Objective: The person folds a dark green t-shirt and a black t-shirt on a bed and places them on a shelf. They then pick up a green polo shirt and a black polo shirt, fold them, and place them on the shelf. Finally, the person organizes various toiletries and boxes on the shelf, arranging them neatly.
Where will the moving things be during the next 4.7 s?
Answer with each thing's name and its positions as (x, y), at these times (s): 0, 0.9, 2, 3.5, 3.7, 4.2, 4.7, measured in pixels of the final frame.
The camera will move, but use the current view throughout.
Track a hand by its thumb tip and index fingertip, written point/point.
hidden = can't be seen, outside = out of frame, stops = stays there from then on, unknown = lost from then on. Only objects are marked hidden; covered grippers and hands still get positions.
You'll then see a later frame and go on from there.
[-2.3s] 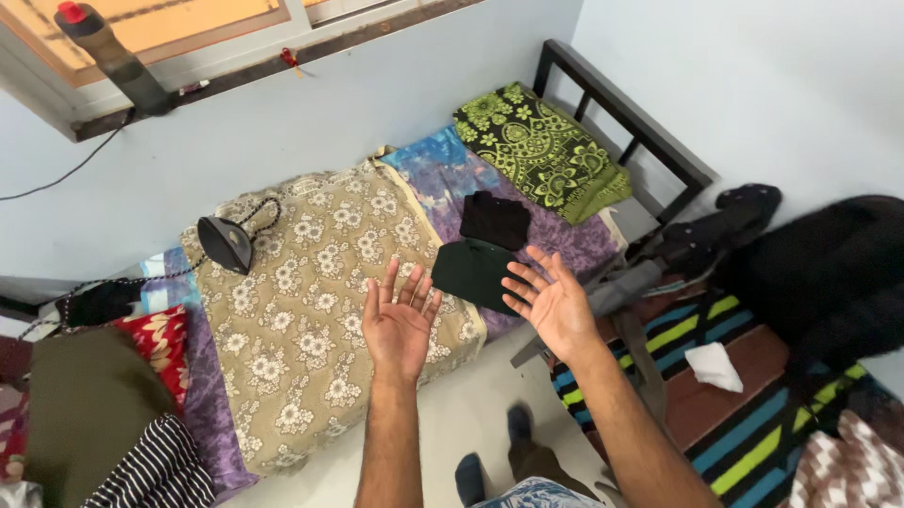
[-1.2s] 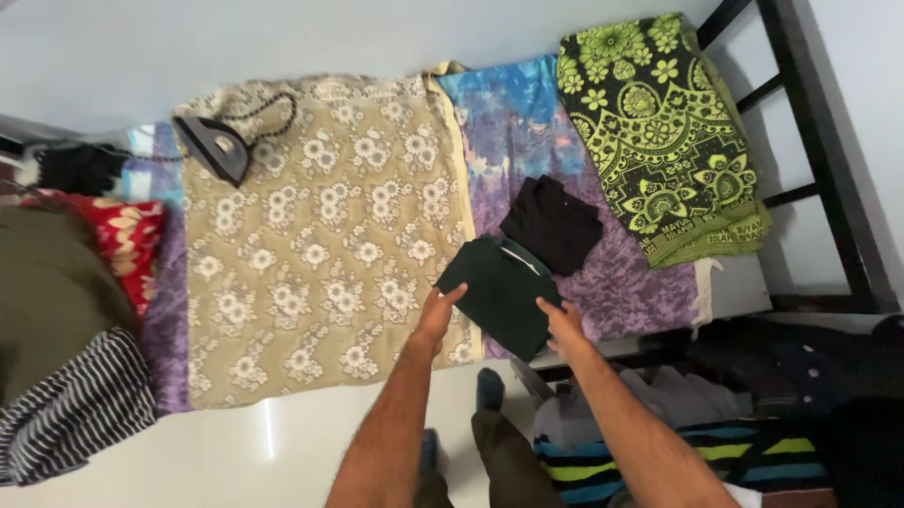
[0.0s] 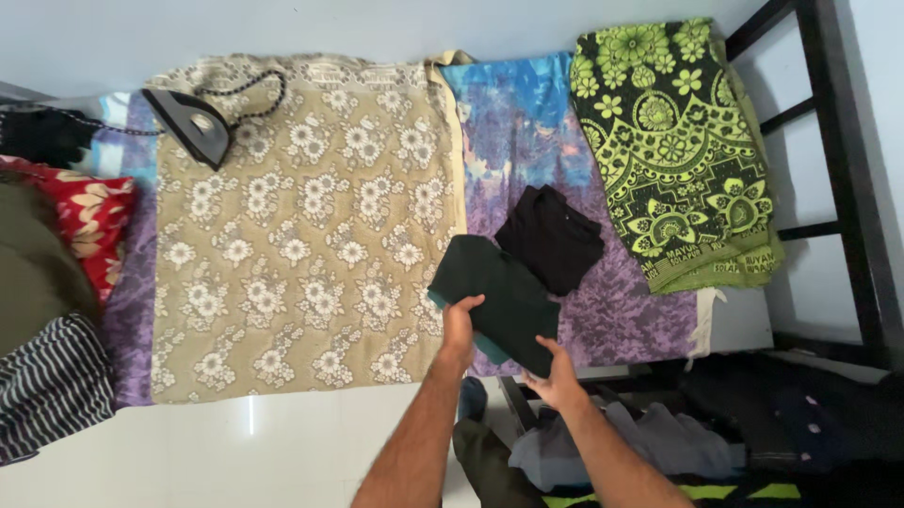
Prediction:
dark green t-shirt: (497, 301) (514, 315) outside outside outside outside hidden
left hand: (480, 297)/(480, 287) (454, 361)/(447, 328) outside outside outside unknown
right hand: (539, 334)/(533, 335) (540, 299)/(499, 281) outside outside outside unknown

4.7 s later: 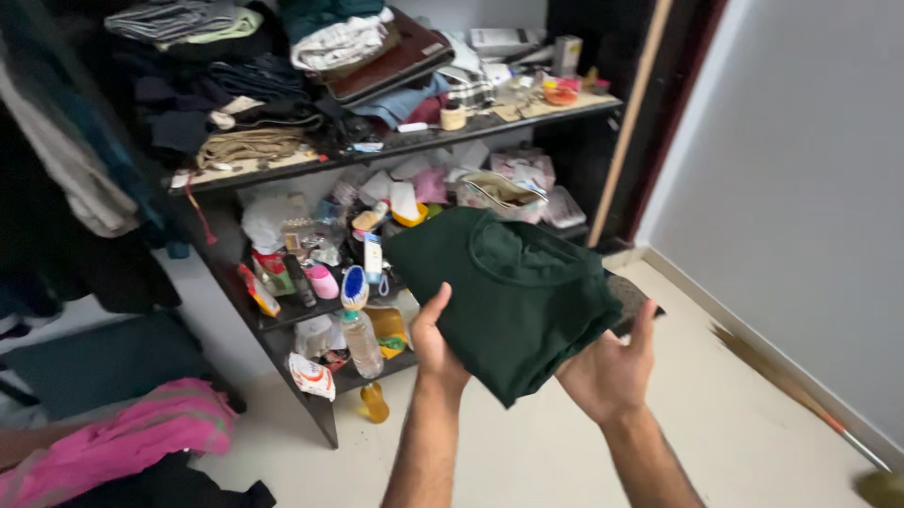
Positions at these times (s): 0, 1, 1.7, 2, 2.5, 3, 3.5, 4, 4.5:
dark green t-shirt: (501, 299) (394, 41) outside outside outside outside outside stops
left hand: (447, 286)/(466, 261) (374, 64)/(367, 42) outside outside (329, 16)/(317, 9) (325, 7)/(324, 2) (260, 18)/(229, 31) (257, 17)/(220, 37) (254, 14)/outside
right hand: (650, 312)/(561, 291) (444, 62)/(443, 57) outside outside outside outside (322, 21)/(333, 8) (319, 24)/(332, 8) (322, 48)/(328, 20)

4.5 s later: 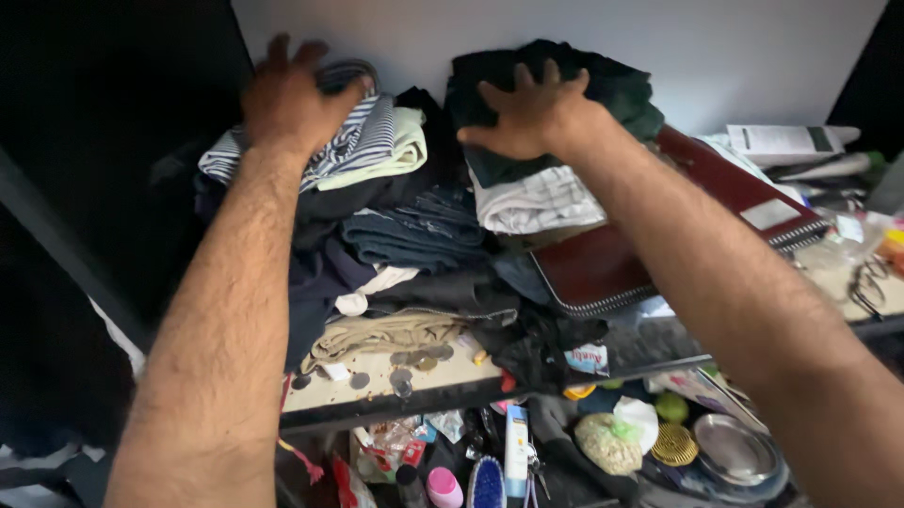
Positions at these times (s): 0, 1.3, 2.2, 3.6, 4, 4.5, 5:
left hand: (365, 83)/(326, 51) outside/(295, 492) unknown
right hand: (465, 136)/(484, 83) (501, 467)/(489, 401) unknown

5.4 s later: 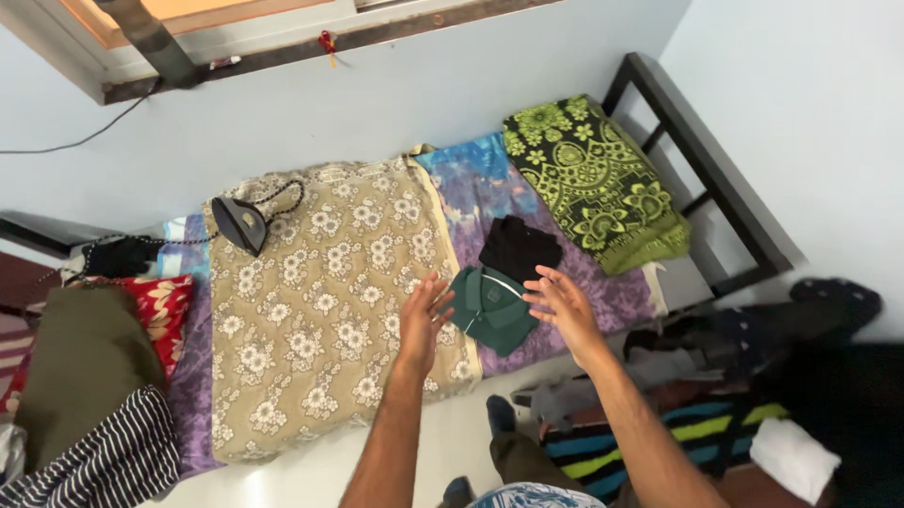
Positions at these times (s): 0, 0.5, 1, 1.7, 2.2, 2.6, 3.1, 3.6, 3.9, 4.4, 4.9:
teal green polo shirt: (493, 308) (493, 308) (491, 301) (490, 299) (493, 282) (474, 269) (443, 275) hidden hidden hidden hidden
black t-shirt: (521, 248) (521, 248) (521, 248) (521, 248) (521, 248) (521, 248) (521, 248) (527, 248) (529, 238) (496, 202) (386, 307)
left hand: (427, 283)/(435, 274) (452, 281)/(443, 279) (475, 313)/(456, 322) (483, 298)/(473, 293) (484, 275)/(477, 265) (453, 252)/(455, 239) (428, 244)/(430, 231) unknown
right hand: (546, 282)/(538, 269) (541, 265)/(537, 265) (514, 298)/(526, 290) (503, 316)/(520, 309) (538, 272)/(509, 280) (514, 244)/(492, 243) (526, 240)/(514, 250) (540, 255)/(520, 268) (540, 234)/(532, 240) (532, 201)/(507, 191) (432, 288)/(405, 293)

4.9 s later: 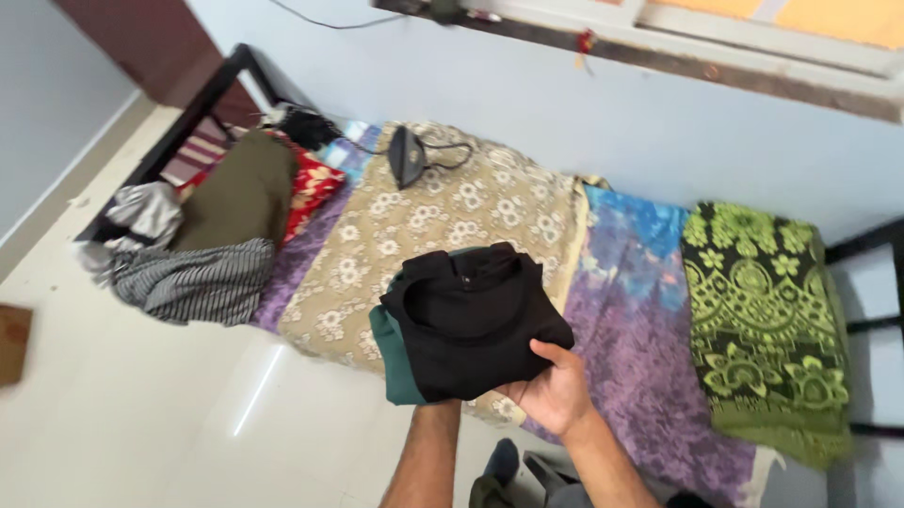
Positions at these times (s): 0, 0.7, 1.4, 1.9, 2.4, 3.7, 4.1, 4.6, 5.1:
black t-shirt: (473, 322) outside outside outside outside hidden hidden hidden hidden
right hand: (537, 345)/(502, 326) (284, 425)/(262, 408) outside outside outside unknown

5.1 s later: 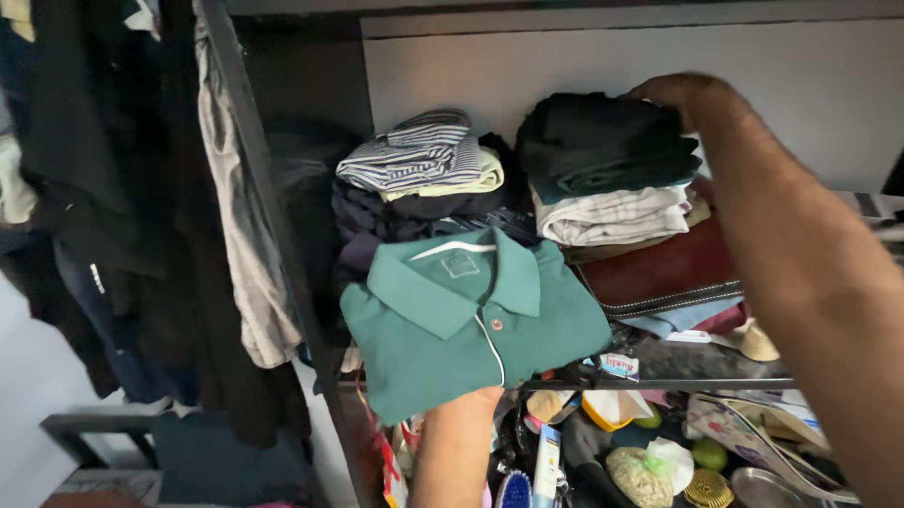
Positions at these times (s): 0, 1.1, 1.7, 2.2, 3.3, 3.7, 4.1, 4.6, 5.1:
teal green polo shirt: (473, 317) (462, 170) (440, 147) (499, 137) stops
black t-shirt: (600, 130) (718, 125) stops
left hand: (431, 289)/(499, 260) (409, 155)/(420, 145) (427, 148)/(358, 138) (508, 124)/(459, 80) (541, 144)/(500, 86) (759, 242)/(748, 143) (752, 312)/(793, 265) (700, 302)/(751, 247) (853, 287)/(899, 211)
right hand: (620, 96)/(624, 102) (512, 98)/(521, 69) (455, 110)/(474, 84) (571, 116)/(574, 90) (685, 187)/(683, 107) (789, 201)/(778, 125) (864, 236)/(869, 233) outside outside

